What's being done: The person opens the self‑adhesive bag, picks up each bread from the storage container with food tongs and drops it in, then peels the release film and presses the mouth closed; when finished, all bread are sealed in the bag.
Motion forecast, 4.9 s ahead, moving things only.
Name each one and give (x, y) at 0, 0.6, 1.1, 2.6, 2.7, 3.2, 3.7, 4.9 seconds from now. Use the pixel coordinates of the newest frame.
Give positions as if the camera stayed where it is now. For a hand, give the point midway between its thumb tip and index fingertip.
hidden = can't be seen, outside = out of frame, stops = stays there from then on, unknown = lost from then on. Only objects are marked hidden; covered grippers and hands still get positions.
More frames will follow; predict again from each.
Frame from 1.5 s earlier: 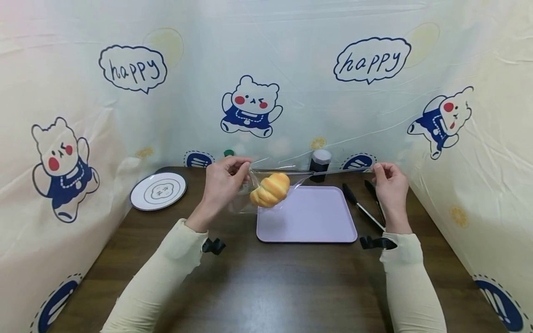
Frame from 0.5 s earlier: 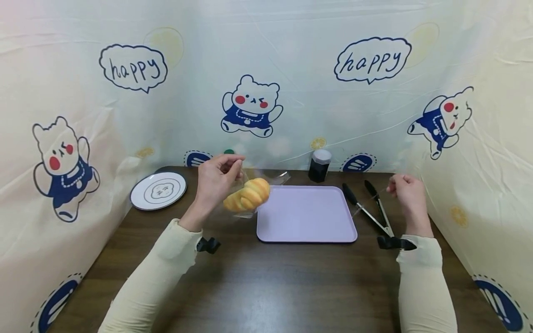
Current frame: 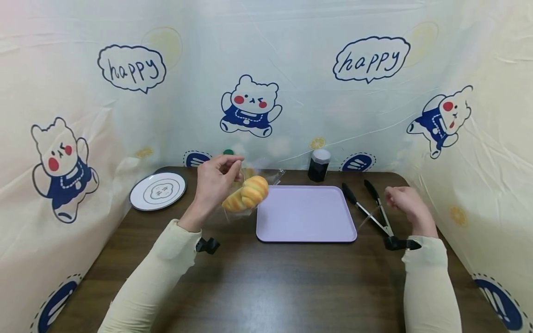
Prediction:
clear plastic bag with bread: (246, 195) (245, 196) (245, 196) (247, 197) (248, 197) (254, 198) (257, 199) (280, 192)
thin clear release film strip: (370, 216) (370, 218) (374, 221) (377, 236) stops
left hand: (234, 162) (236, 164) (236, 164) (238, 165) (239, 165) (244, 165) (248, 166) (243, 169)
right hand: (380, 196) (375, 201) (373, 205) (356, 189) (348, 188) (301, 194) (278, 192) (302, 176)

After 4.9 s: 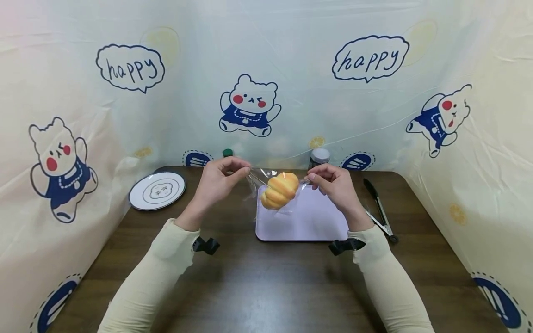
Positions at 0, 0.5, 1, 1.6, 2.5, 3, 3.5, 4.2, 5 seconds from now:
clear plastic bag with bread: (279, 191) (282, 193) (282, 194) (252, 205) (256, 201) (257, 201) (275, 196) (281, 197) (285, 205)
left hand: (242, 168) (241, 169) (239, 173) (244, 177) (243, 176) (243, 174) (238, 172) (240, 174) (262, 186)
right hand: (301, 176) (306, 173) (307, 180) (311, 181) (284, 186) (282, 190) (298, 179) (301, 174) (289, 179)

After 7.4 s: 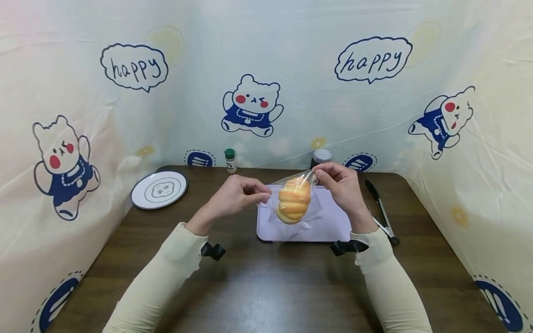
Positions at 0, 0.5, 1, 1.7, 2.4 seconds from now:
clear plastic bag with bread: (293, 202) (296, 200) (292, 199) (265, 205) (232, 218)
left hand: (261, 197) (255, 195) (252, 193) (241, 178) (213, 187)

